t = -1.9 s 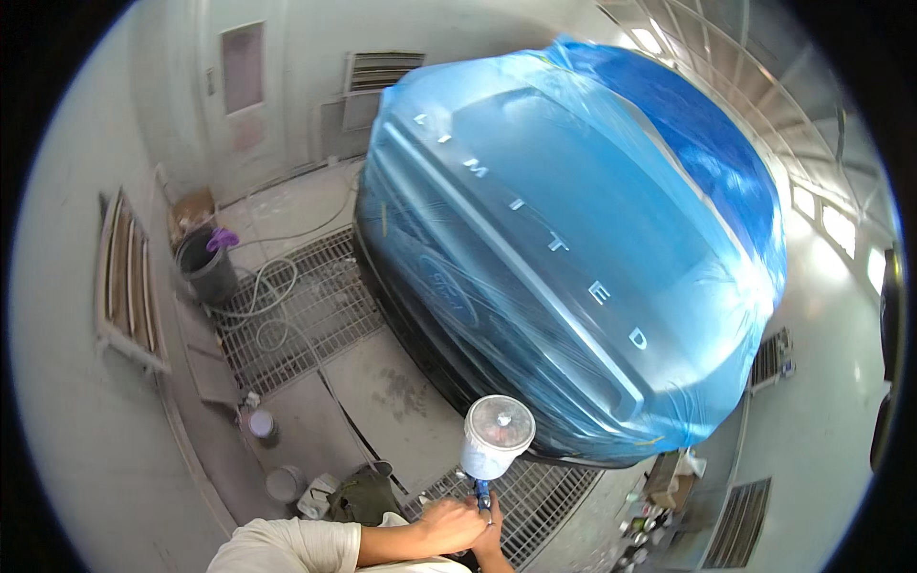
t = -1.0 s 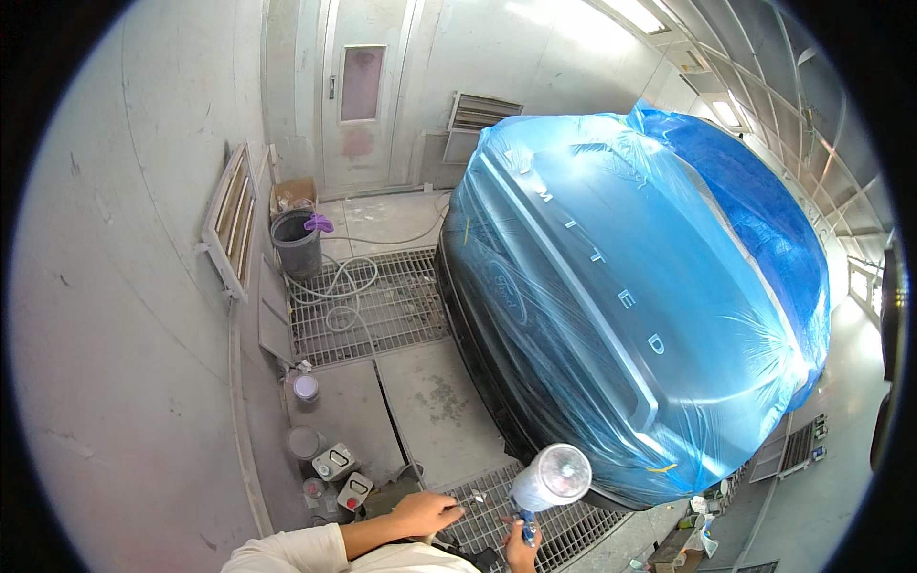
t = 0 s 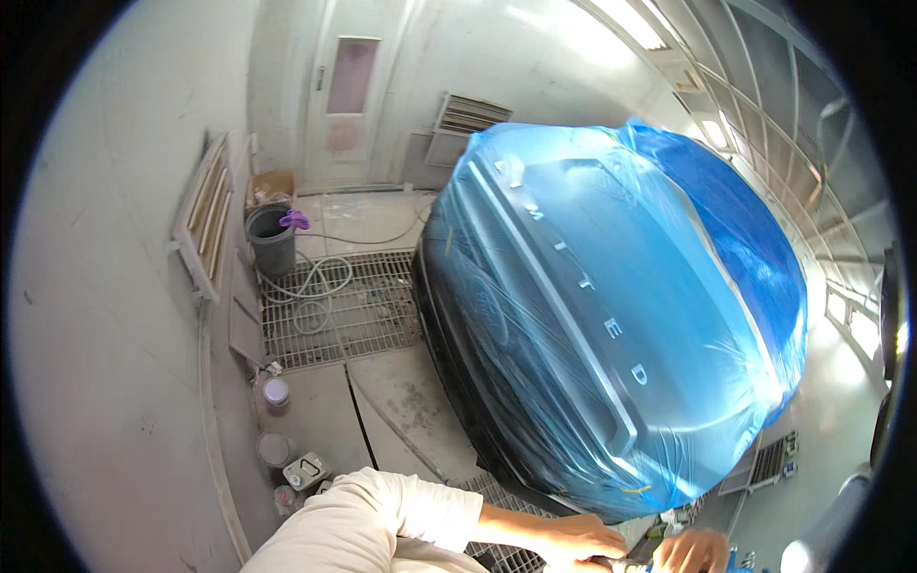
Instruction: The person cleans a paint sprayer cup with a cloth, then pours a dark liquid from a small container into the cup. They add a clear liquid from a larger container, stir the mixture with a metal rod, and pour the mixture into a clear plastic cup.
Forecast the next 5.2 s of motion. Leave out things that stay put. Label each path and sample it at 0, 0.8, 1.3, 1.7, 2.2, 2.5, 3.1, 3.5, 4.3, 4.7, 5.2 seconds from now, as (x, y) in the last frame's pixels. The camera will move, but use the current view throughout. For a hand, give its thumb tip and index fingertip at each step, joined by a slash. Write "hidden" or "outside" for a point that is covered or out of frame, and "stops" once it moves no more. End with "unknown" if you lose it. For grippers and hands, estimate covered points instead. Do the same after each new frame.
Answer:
blue spray gun with paint cup: (802, 556) hidden outside outside (578, 567) (573, 553) (546, 519) (541, 520) (544, 535) (519, 545) (491, 553)
round translucent cup lid: hidden hidden hidden outside (600, 550) (597, 532) (566, 488) (564, 492) (585, 513) (521, 516) (462, 540)
long gray air hose: (375, 408) outside outside outside (425, 485) (405, 480) (393, 493) (388, 481) (386, 471) (385, 451) (394, 462)
left hand: outside/(607, 563) outside (462, 564)/(455, 553) outside (460, 564)/(452, 560) (391, 572)/(383, 570) (382, 570)/(375, 571) (373, 565)/(367, 565) (370, 567)/(362, 565) (364, 557)/(356, 560) (365, 555)/(357, 556)
right hand: (712, 550)/(684, 506) outside outside outside outside outside (534, 548)/(536, 542) (527, 549)/(533, 542) (521, 570)/(526, 557) (509, 569)/(521, 554) outside/(508, 564)

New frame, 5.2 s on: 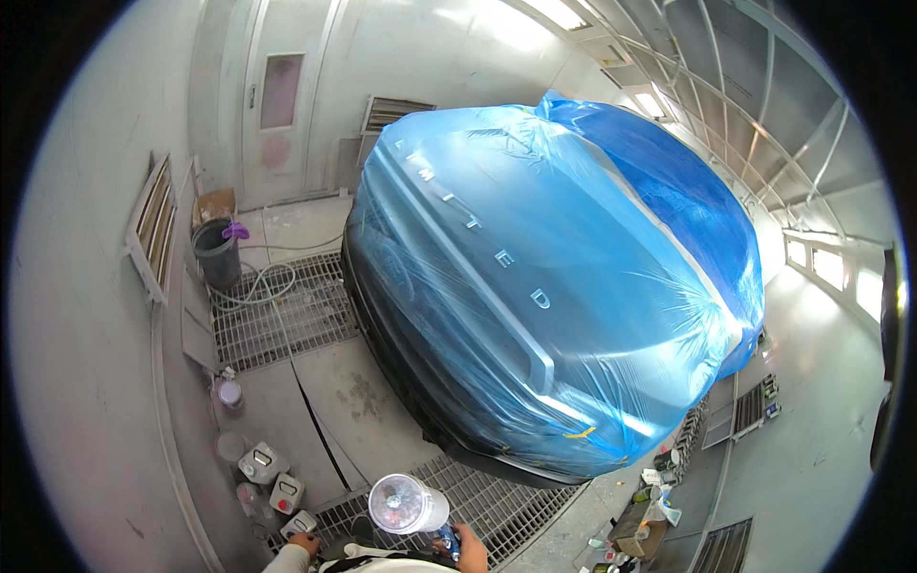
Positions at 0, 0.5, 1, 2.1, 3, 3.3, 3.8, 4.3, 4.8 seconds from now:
blue spray gun with paint cup: (430, 516) (437, 513) (443, 511) (440, 516) (437, 518) (436, 522) (435, 528) (440, 530) (484, 561)
round translucent cup lid: (397, 503) (403, 501) (414, 495) (410, 501) (405, 506) (406, 508) (406, 513) (408, 515) (474, 543)
right hand: (433, 543)/(453, 527) (437, 542)/(457, 525) (442, 538)/(459, 522) (437, 541)/(458, 524) (440, 543)/(457, 525) (439, 544)/(456, 525) (436, 550)/(453, 530) (440, 550)/(455, 534) (477, 572)/(496, 560)

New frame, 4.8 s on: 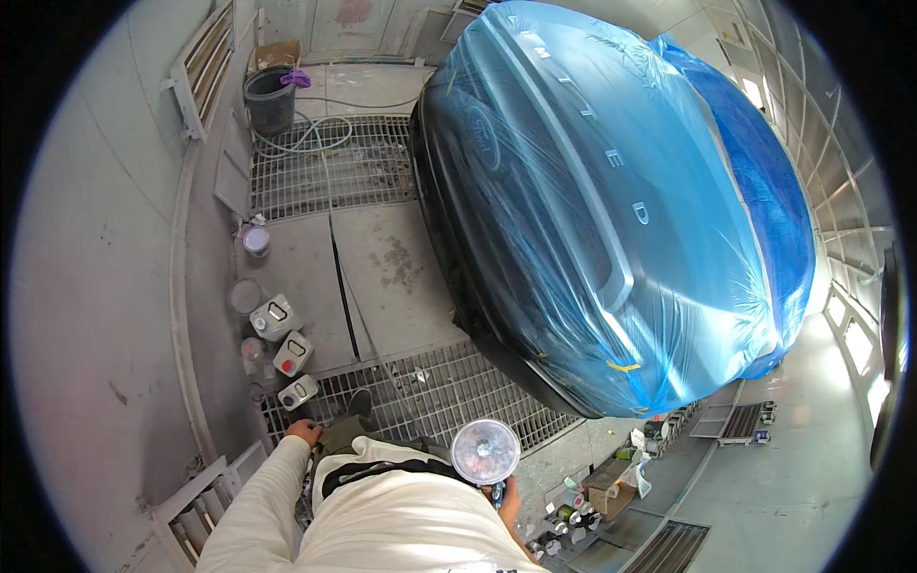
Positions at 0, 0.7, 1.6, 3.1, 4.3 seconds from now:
blue spray gun with paint cup: (489, 473) (482, 432) (442, 313) (411, 282) (528, 500)
round translucent cup lid: (484, 450) (477, 405) (427, 267) (380, 231) (558, 497)
long gray air hose: (352, 297) (350, 296) (337, 291) (387, 322) (421, 325)
left hand: (321, 428)/(315, 429) (321, 427)/(314, 427) (320, 429)/(314, 430) (303, 427)/(296, 427) (336, 399)/(331, 399)
right hand: (479, 484)/(500, 475) (467, 451)/(487, 439) (433, 351)/(451, 347) (407, 330)/(430, 332) (508, 513)/(496, 511)

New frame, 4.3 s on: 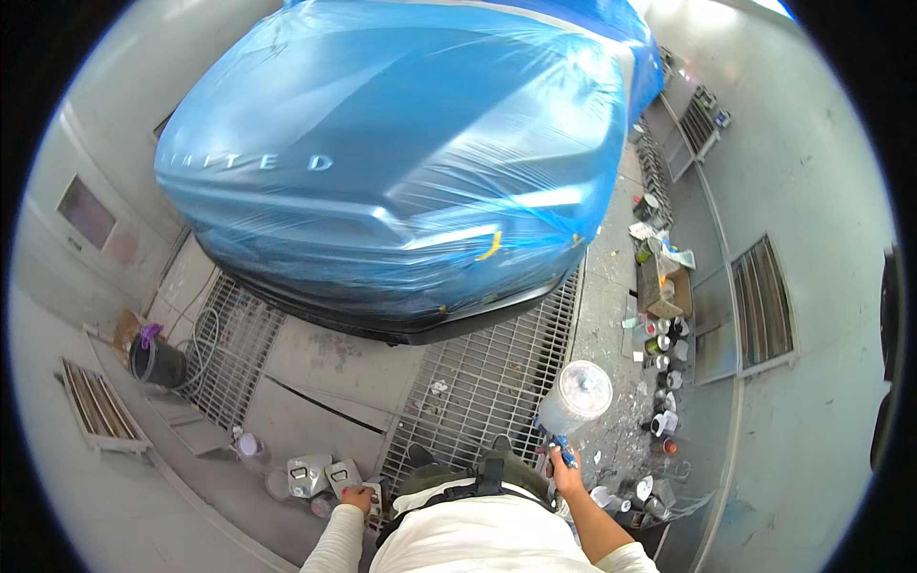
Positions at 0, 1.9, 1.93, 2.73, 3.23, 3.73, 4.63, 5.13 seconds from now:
blue spray gun with paint cup: (562, 417) (603, 406) (601, 406) (581, 405) (605, 399) (606, 399) (489, 346) (398, 365)
round translucent cup lid: (585, 388) (622, 379) (619, 379) (593, 377) (622, 375) (626, 376) (483, 309) (355, 338)
long gray air hose: (337, 401) (379, 416) (378, 417) (378, 422) (384, 423) (385, 420) (351, 435) (420, 457)
left hand: (372, 489)/(372, 490) (439, 510)/(434, 513) (441, 510)/(436, 513) (455, 525)/(453, 529) (448, 520)/(445, 523) (448, 518)/(443, 522) (434, 512)/(438, 515) (570, 502)/(562, 488)
right hand: (554, 445)/(548, 449) (601, 433)/(587, 440) (600, 433)/(586, 441) (585, 432)/(579, 438) (602, 427)/(591, 432) (603, 427)/(594, 429) (507, 378)/(503, 370) (441, 373)/(436, 374)

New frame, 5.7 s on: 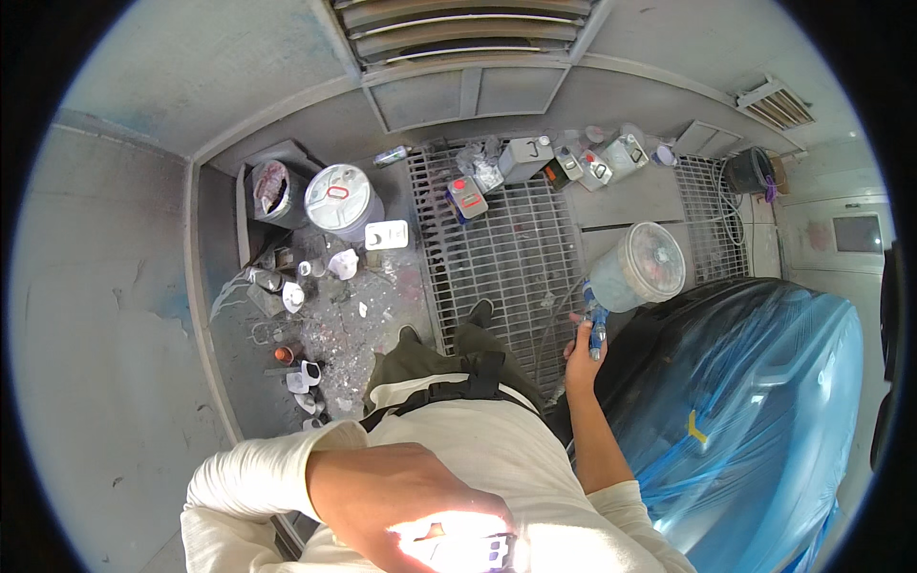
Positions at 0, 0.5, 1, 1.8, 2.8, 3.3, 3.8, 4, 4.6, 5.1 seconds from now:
blue spray gun with paint cup: (610, 286) (569, 342) (578, 340) (513, 350) (496, 347) (499, 354) (499, 359) (511, 356) (508, 262) (398, 182)
round translucent cup lid: (653, 261) (607, 317) (613, 318) (514, 321) (493, 314) (499, 324) (499, 329) (518, 325) (536, 222) (402, 129)
long gray air hose: (559, 311) (527, 361) (541, 326) (585, 332) (622, 324) (620, 325) (617, 325) (603, 326) (497, 347) (449, 311)
left hand: outside/(533, 543) outside outside (342, 572)/(407, 562) (340, 516)/(381, 517) (334, 521)/(360, 524) (324, 526)/(339, 529) (315, 543)/(330, 543) outside/(296, 544) (342, 469)/(356, 459)
right hand: (586, 319)/(582, 317) (542, 373)/(545, 366) (545, 370)/(553, 362) (493, 383)/(513, 373) (476, 379)/(495, 372) (478, 384)/(498, 376) (481, 389)/(500, 379) (491, 381)/(508, 375) (495, 304)/(495, 294) (409, 229)/(419, 253)

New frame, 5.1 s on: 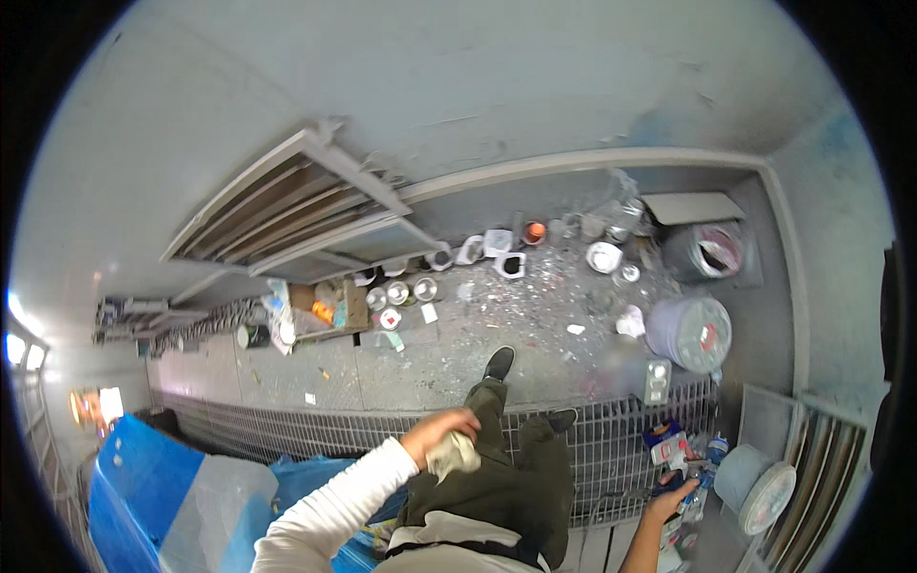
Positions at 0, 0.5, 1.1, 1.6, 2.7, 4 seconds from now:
blue spray gun with paint cup: (735, 478) (667, 375) (544, 355) (519, 347) (558, 280) (532, 253)
round translucent cup lid: (769, 499) (706, 376) (544, 328) (508, 331) (480, 308) (477, 294)
long gray air hose: (616, 501) (601, 428) hidden hidden hidden hidden
crumpled pale yellow cloth: (453, 454) (340, 352) hidden hidden hidden hidden
left hand: (464, 412)/(477, 426) (327, 338)/(336, 339) (507, 332)/(525, 304) (516, 339)/(524, 310) (465, 298)/(476, 299) (467, 284)/(469, 284)
right hand: (697, 479)/(671, 478) (634, 389)/(629, 399) (554, 356)/(553, 344) (524, 357)/(525, 335) (570, 306)/(577, 285) (559, 261)/(549, 242)

